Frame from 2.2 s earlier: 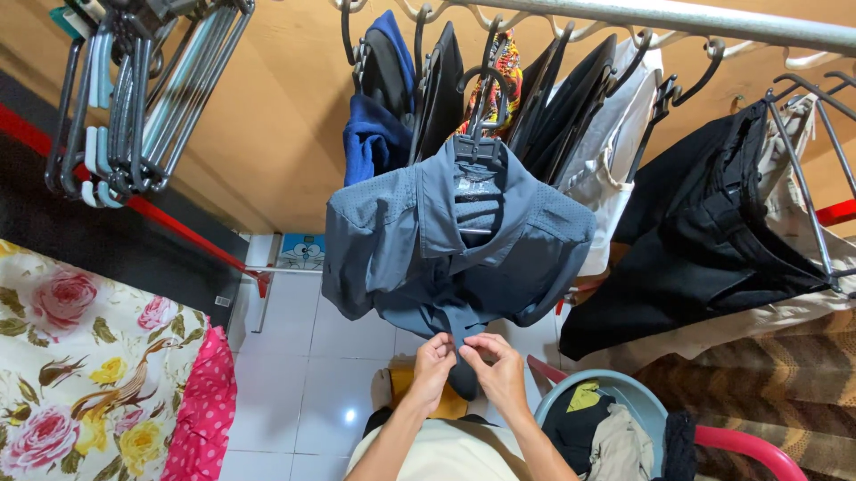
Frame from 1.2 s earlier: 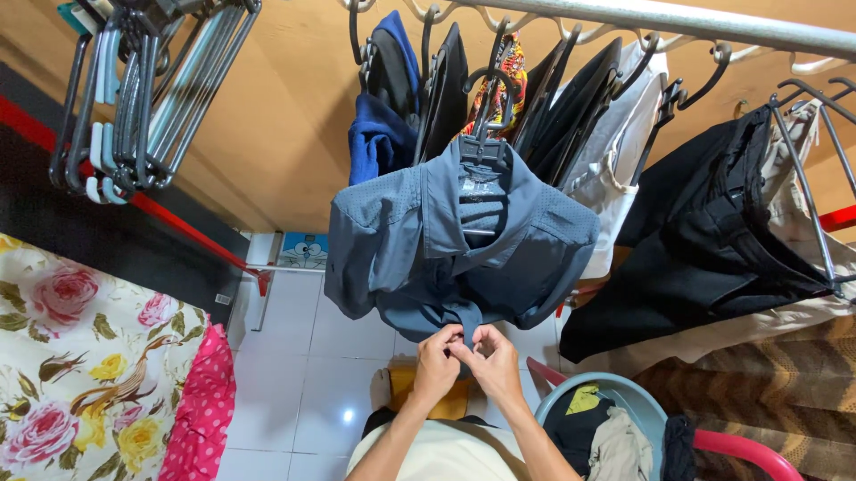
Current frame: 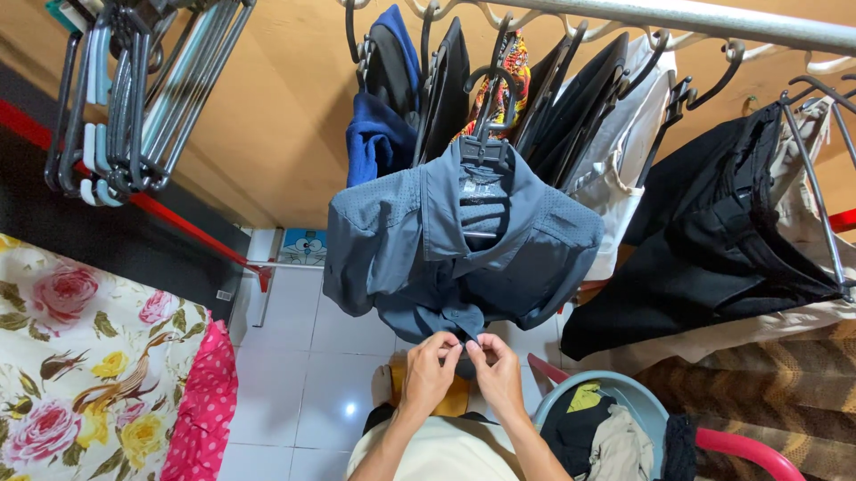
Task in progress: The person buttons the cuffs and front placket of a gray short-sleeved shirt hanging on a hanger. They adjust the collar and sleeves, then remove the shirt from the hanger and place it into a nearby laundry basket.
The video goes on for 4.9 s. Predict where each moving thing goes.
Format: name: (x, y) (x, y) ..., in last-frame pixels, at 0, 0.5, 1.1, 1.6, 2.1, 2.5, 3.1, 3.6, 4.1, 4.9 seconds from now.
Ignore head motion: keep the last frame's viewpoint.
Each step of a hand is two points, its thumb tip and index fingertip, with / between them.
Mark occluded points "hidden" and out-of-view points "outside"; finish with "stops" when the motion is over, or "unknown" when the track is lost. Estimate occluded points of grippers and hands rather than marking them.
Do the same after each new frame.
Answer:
left hand: (459, 347)/(456, 348) (460, 349)/(458, 337) (453, 345)/(456, 345) (458, 344)/(458, 338) (452, 339)/(452, 335) (447, 338)/(452, 334) (454, 354)/(452, 336) (456, 336)/(458, 325) (457, 338)/(456, 327) (383, 274)/(377, 266)
right hand: (471, 342)/(471, 345) (467, 344)/(465, 344) (467, 347)/(462, 344) (464, 346)/(461, 347) (464, 345)/(461, 346) (465, 343)/(461, 347) (486, 317)/(482, 315) (547, 179)/(554, 156) (549, 173)/(536, 156) (565, 203)/(561, 186)

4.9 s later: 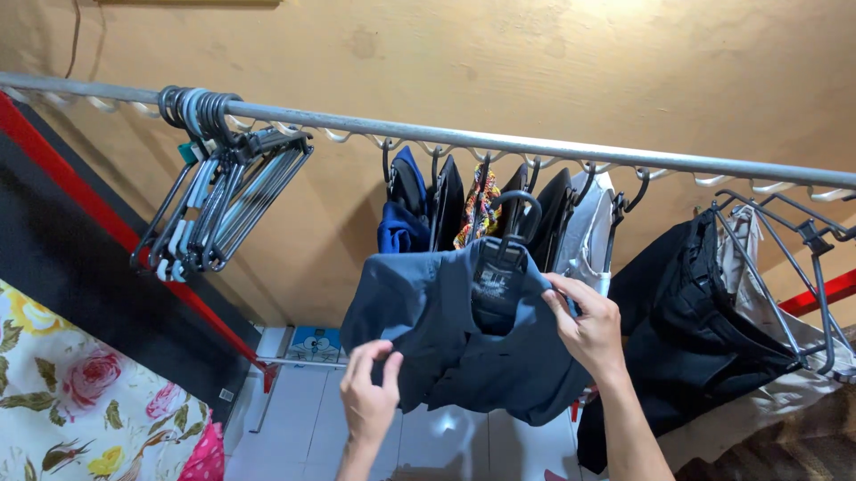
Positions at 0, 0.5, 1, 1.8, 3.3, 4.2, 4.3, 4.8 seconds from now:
gray short-sleeved shirt on a black hanger: (468, 334) (474, 364) (474, 372) (486, 381) (466, 381) (463, 390) (462, 390) (460, 397)
left hand: (396, 355)/(391, 348) (390, 340)/(383, 332) (342, 357)/(341, 357) (399, 345)/(397, 336) (448, 335)/(433, 330) (442, 329)/(421, 341) (439, 327)/(419, 340) (391, 355)/(382, 327)
right hand: (547, 293)/(542, 279) (548, 326)/(541, 308) (568, 339)/(564, 329) (571, 343)/(563, 341) (538, 354)/(541, 326) (533, 350)/(529, 336) (519, 362)/(518, 351) (538, 381)/(535, 397)

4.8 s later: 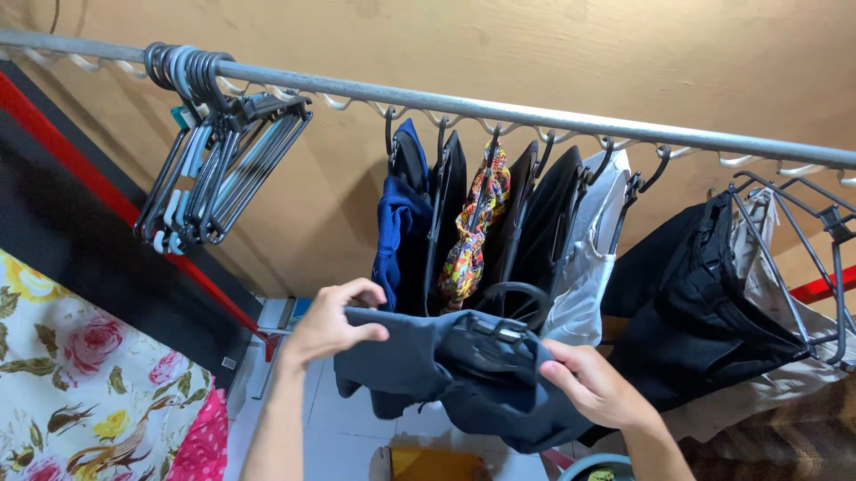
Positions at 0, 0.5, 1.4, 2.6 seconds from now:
gray short-sleeved shirt on a black hanger: (461, 377) (461, 373) (353, 326) (351, 245)
left hand: (392, 334)/(383, 305) (326, 299)/(330, 292) (334, 346)/(324, 318) (345, 251)/(335, 240)
right hand: (541, 363)/(537, 378) (568, 362)/(538, 367) (365, 330)/(359, 318) (341, 210)/(340, 205)

